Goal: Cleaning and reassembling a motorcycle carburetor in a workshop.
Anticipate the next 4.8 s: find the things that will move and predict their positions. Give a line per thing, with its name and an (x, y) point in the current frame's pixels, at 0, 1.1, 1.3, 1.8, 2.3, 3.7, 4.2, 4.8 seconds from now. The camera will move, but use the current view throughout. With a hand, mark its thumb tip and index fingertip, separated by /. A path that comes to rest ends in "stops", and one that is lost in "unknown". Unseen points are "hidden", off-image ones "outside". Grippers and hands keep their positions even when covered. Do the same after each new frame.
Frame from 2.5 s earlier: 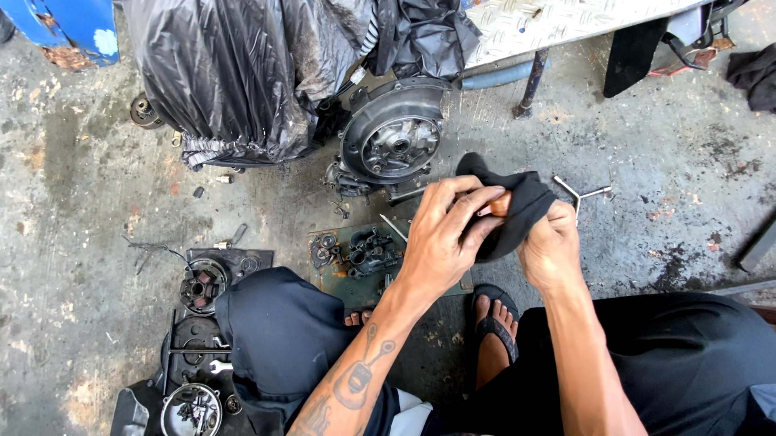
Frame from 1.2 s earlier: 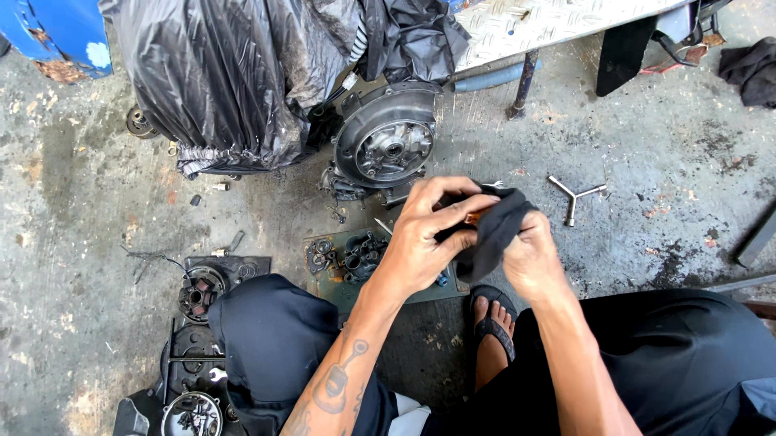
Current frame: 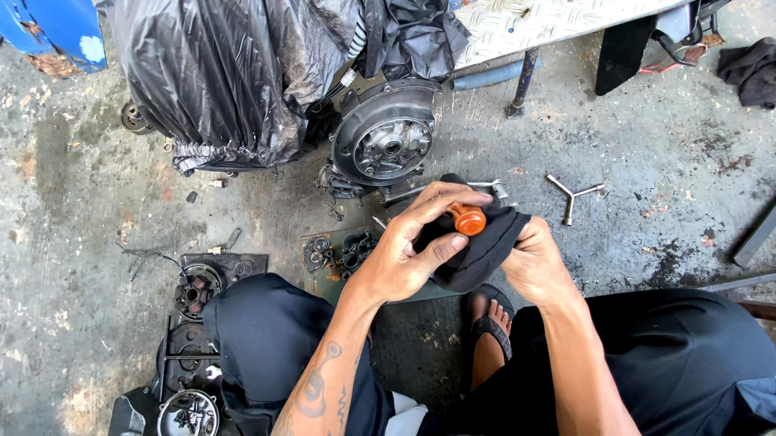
black cloth rag: (487, 247) (502, 226) (502, 226) (493, 228) (510, 221) (501, 218) (505, 225) (491, 230)
orange plastic cup: (469, 220) (472, 224) (471, 224) (470, 222) (486, 226) (480, 224) (462, 222) (469, 224)
left hand: (468, 240)/(485, 194) (487, 232)/(468, 207) (486, 232)/(467, 207) (475, 229)/(468, 202) (490, 236)/(486, 206) (478, 243)/(484, 200) (470, 235)/(473, 204) (477, 235)/(475, 206)
right hand: (486, 232)/(484, 237) (483, 229)/(486, 236) (482, 231)/(486, 235) (472, 224)/(470, 235) (514, 195)/(489, 234) (493, 217)/(476, 228) (477, 218)/(463, 241) (488, 210)/(471, 233)

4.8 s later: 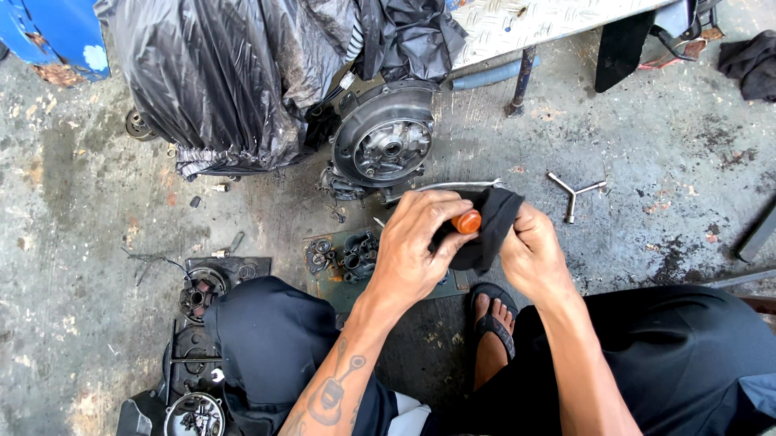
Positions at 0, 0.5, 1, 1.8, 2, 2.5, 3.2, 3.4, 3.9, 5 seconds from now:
black cloth rag: (490, 228) (490, 219) (485, 228) (490, 233) (493, 217) (456, 267) stops
orange plastic cup: (468, 222) (458, 209) (468, 221) (467, 214) (429, 197) (324, 231) (337, 221) (361, 210) (379, 209) (381, 198)
grey carburetor body: (360, 254) (360, 254) (360, 254) (360, 254) (360, 254) (360, 254) (360, 254) (360, 254) (327, 257) (338, 250)
left hand: (476, 232)/(474, 203) (461, 223)/(447, 169) (466, 231)/(476, 191) (470, 226)/(474, 196) (431, 207)/(432, 177) (322, 238)/(316, 221) (331, 244)/(318, 220) (375, 269)/(333, 233) (387, 265)/(352, 226) (386, 262)/(347, 227)
right hand: (487, 207)/(471, 230) (484, 217)/(476, 220) (480, 219)/(470, 244) (506, 209)/(501, 253) (537, 188)/(529, 216) (436, 203)/(427, 182) (342, 239)/(314, 209) (355, 225)/(356, 208) (369, 219)/(370, 204) (375, 178)/(378, 198)

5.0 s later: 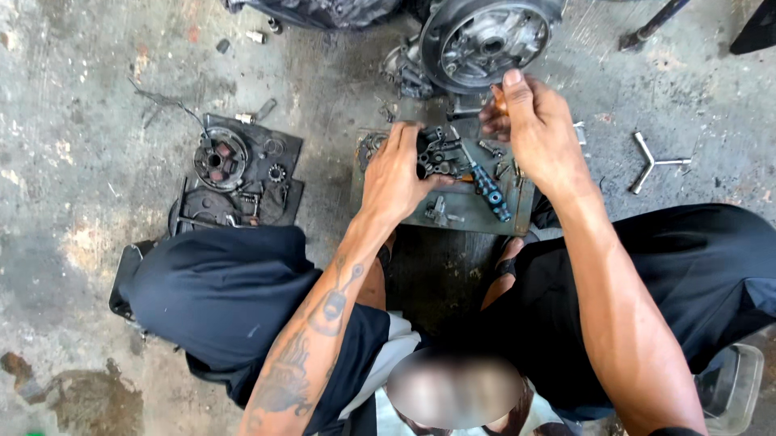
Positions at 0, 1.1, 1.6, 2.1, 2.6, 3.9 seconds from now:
orange plastic cup: (501, 103) (499, 116) (505, 159) (509, 193) (503, 130) hidden
small silver fuel valve housing: (439, 212) (439, 212) (439, 212) (439, 212) (439, 212) (480, 212)
left hand: (453, 180)/(422, 129) (456, 184)/(430, 133) (431, 171)/(405, 117) (379, 200)/(365, 173) (417, 120)/(422, 111) (446, 150)/(445, 147)
right hand: (511, 73)/(491, 102) (506, 90)/(492, 118) (503, 111)/(503, 135) (492, 201)/(496, 193) (495, 129)/(504, 129) (505, 233)/(503, 226)

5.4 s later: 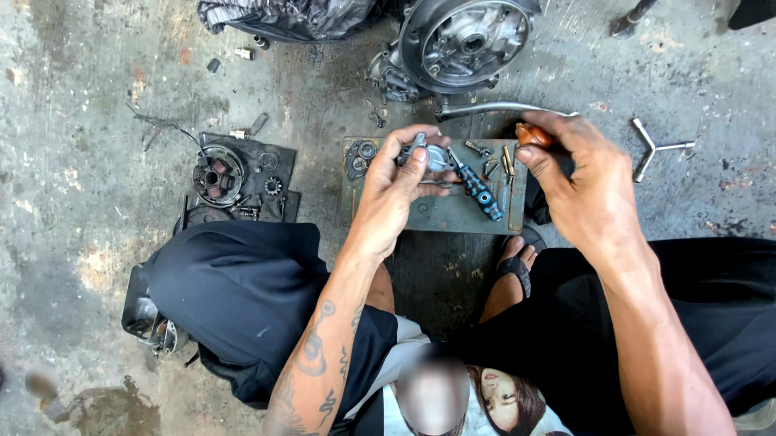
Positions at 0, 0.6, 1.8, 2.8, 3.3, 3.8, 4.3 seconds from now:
orange plastic cup: (533, 136) (471, 160) (501, 140) hidden hidden (516, 155) (524, 172)
small silver fuel valve housing: (427, 155) (435, 161) (421, 158) (352, 146) (357, 150) (385, 176) (432, 174)
tiny brass carburetor part: hidden hidden hidden hidden hidden (499, 156) (478, 173)
left hand: (425, 153)/(435, 135) (448, 165)/(453, 142) (439, 163)/(440, 142) (354, 139)/(353, 129) (365, 142)/(362, 133) (403, 149)/(399, 157) (475, 172)/(479, 153)
right hand: (523, 150)/(525, 114) (463, 178)/(472, 140) (499, 149)/(500, 123) (516, 166)/(515, 158) (504, 166)/(506, 154) (506, 161)/(508, 154) (486, 191)/(486, 183)

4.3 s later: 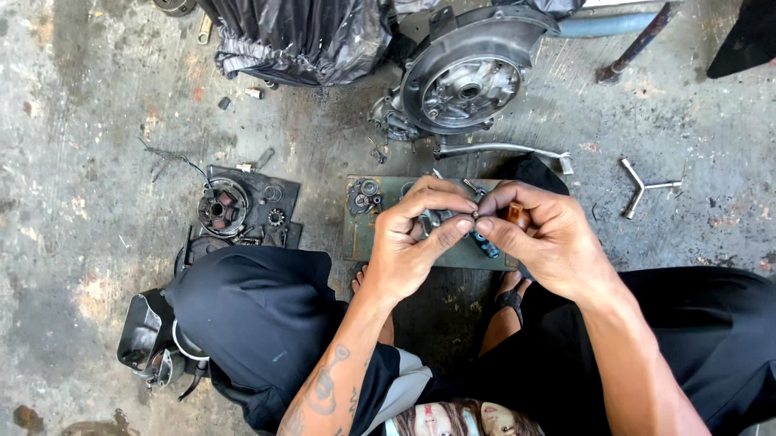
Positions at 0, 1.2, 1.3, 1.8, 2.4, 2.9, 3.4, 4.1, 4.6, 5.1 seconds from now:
orange plastic cup: (518, 216) (529, 233) (532, 234) (530, 232) (527, 230) (530, 233) (528, 232) stops
small silver fuel valve housing: (432, 220) (448, 230) (450, 231) (448, 228) (444, 228) (434, 227) stops
left hand: (472, 218)/(475, 201) (469, 224)/(474, 221) (469, 221)/(474, 219) (465, 218)/(470, 217) (462, 218)/(467, 218) (465, 221)/(467, 214) (469, 223)/(471, 216) (470, 221)/(471, 214) stops
right hand: (483, 232)/(482, 224) (479, 233)/(482, 228) (482, 230)/(483, 227) (516, 203)/(507, 233) (482, 221)/(482, 217) (484, 231)/(482, 222) (509, 203)/(497, 220) (483, 230)/(483, 216) (501, 206)/(491, 208) (481, 228)/(482, 221)

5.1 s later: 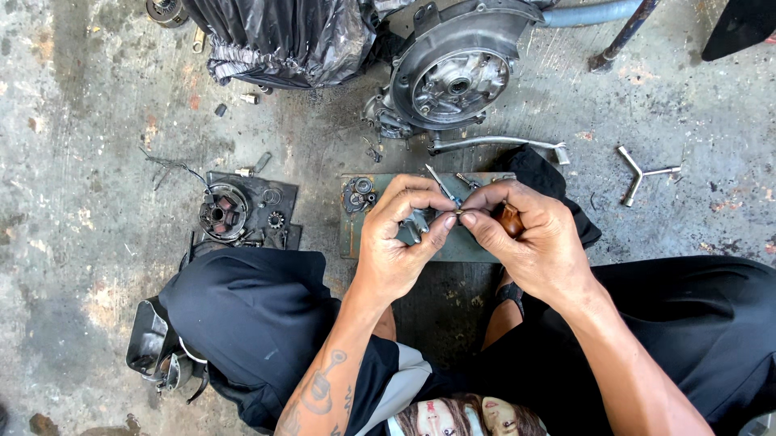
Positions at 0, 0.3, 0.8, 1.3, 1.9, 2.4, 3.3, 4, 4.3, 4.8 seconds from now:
orange plastic cup: (510, 220) (511, 216) (511, 209) (508, 212) (499, 217) (489, 212) (488, 210) (491, 216) stops
right hand: (468, 221)/(469, 214) (490, 188)/(485, 195) (477, 201)/(474, 211) (467, 212)/(465, 208) (463, 220)/(458, 221) (464, 220)/(456, 184) (471, 212)/(463, 205) (454, 214)/(458, 208) stops

